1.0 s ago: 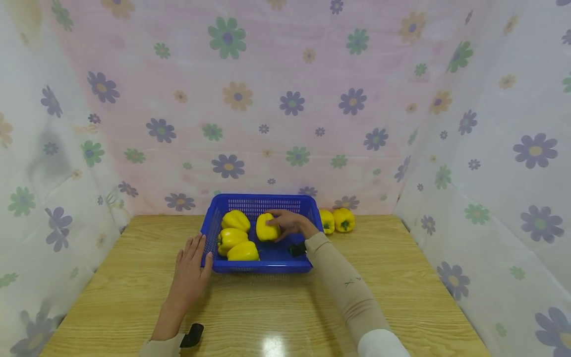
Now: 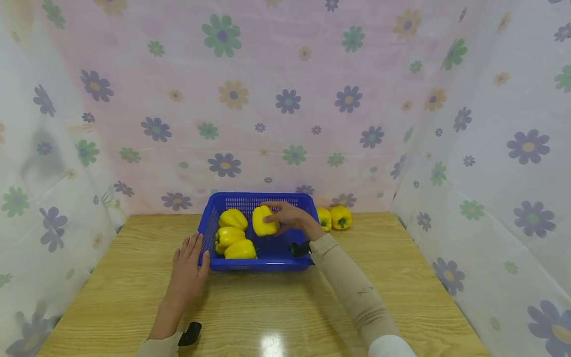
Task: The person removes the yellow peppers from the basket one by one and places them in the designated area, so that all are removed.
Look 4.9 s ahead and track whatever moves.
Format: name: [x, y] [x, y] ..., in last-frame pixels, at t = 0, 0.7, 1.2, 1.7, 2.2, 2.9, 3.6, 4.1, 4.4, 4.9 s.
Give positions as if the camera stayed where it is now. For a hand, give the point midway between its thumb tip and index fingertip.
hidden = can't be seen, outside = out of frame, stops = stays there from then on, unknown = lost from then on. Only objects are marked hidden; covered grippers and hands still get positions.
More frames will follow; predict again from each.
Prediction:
yellow bell pepper: [265, 221] [266, 223] [272, 230] [281, 245] [291, 265] [320, 299] [344, 282] [349, 268] [354, 258] [360, 235]
right hand: [266, 213] [270, 212] [280, 218] [290, 233] [303, 253] [327, 286] [353, 272] [358, 259] [362, 249] [369, 228]

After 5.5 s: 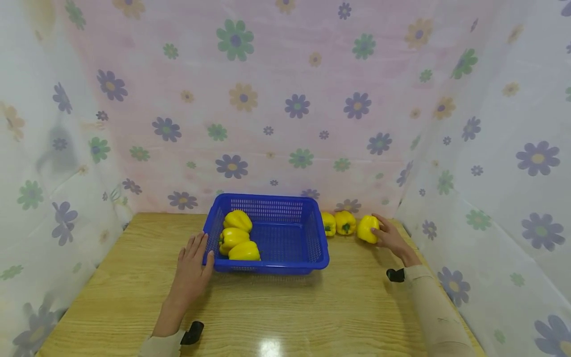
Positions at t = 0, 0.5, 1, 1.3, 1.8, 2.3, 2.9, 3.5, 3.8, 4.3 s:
right hand: [378, 221] [376, 216] [376, 214] [375, 213] [374, 214] [378, 213] [377, 205] [350, 212] [324, 224] [278, 242]

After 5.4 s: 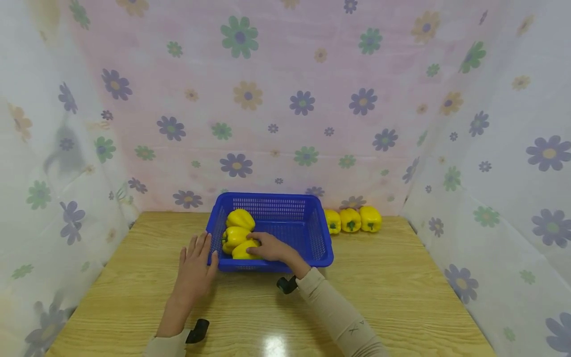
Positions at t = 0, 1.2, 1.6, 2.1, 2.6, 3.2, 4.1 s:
yellow bell pepper: [247, 251] [271, 245] [272, 244] [273, 241] [270, 238] [270, 236] [268, 228]
right hand: [250, 245] [271, 243] [272, 238] [273, 232] [274, 229] [273, 226] [275, 219]

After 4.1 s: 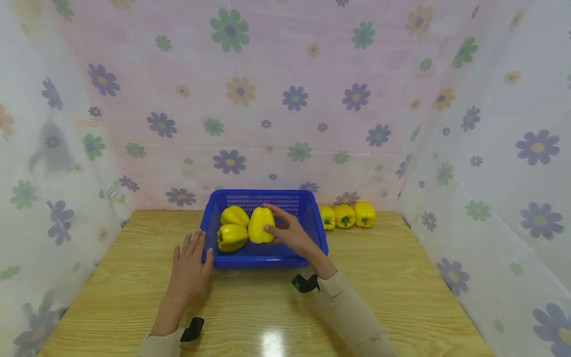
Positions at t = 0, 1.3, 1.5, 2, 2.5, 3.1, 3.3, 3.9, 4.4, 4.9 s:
yellow bell pepper: [261, 225] [344, 256] [347, 255] [343, 251] [337, 241] [334, 238] stops
right hand: [269, 216] [356, 246] [360, 245] [354, 241] [344, 232] [341, 229] [341, 228] [342, 228] [348, 222] [316, 230]

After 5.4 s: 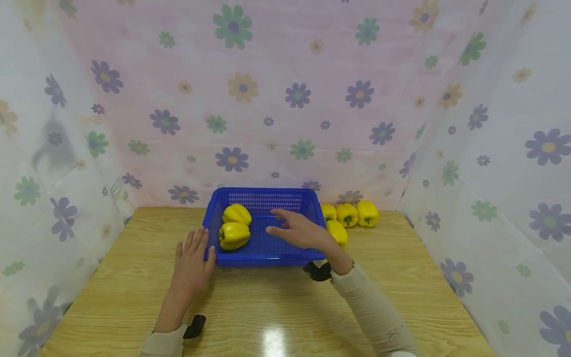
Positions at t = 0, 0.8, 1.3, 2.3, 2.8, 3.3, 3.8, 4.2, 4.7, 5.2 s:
yellow bell pepper: [235, 235] [235, 235] [231, 240] [230, 243] [239, 237] [257, 235] [265, 232] stops
right hand: [272, 221] [250, 228] [241, 229] [234, 239] [241, 232] [257, 229] [265, 226] [268, 225] stops

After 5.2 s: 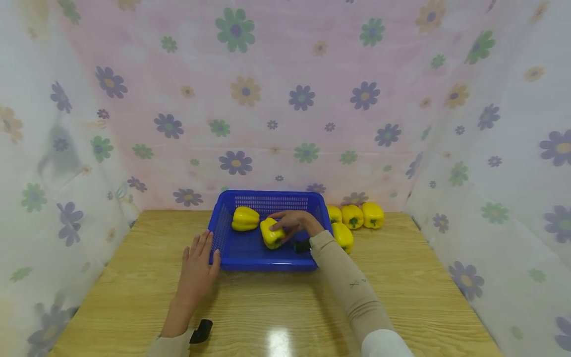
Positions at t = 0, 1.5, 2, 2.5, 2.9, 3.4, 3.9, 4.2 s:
yellow bell pepper: [273, 233] [283, 219] [299, 234] [320, 253] [340, 261] [373, 262] [375, 266] [374, 261]
right hand: [273, 225] [291, 208] [309, 224] [332, 242] [353, 251] [387, 254] [388, 259] [385, 253]

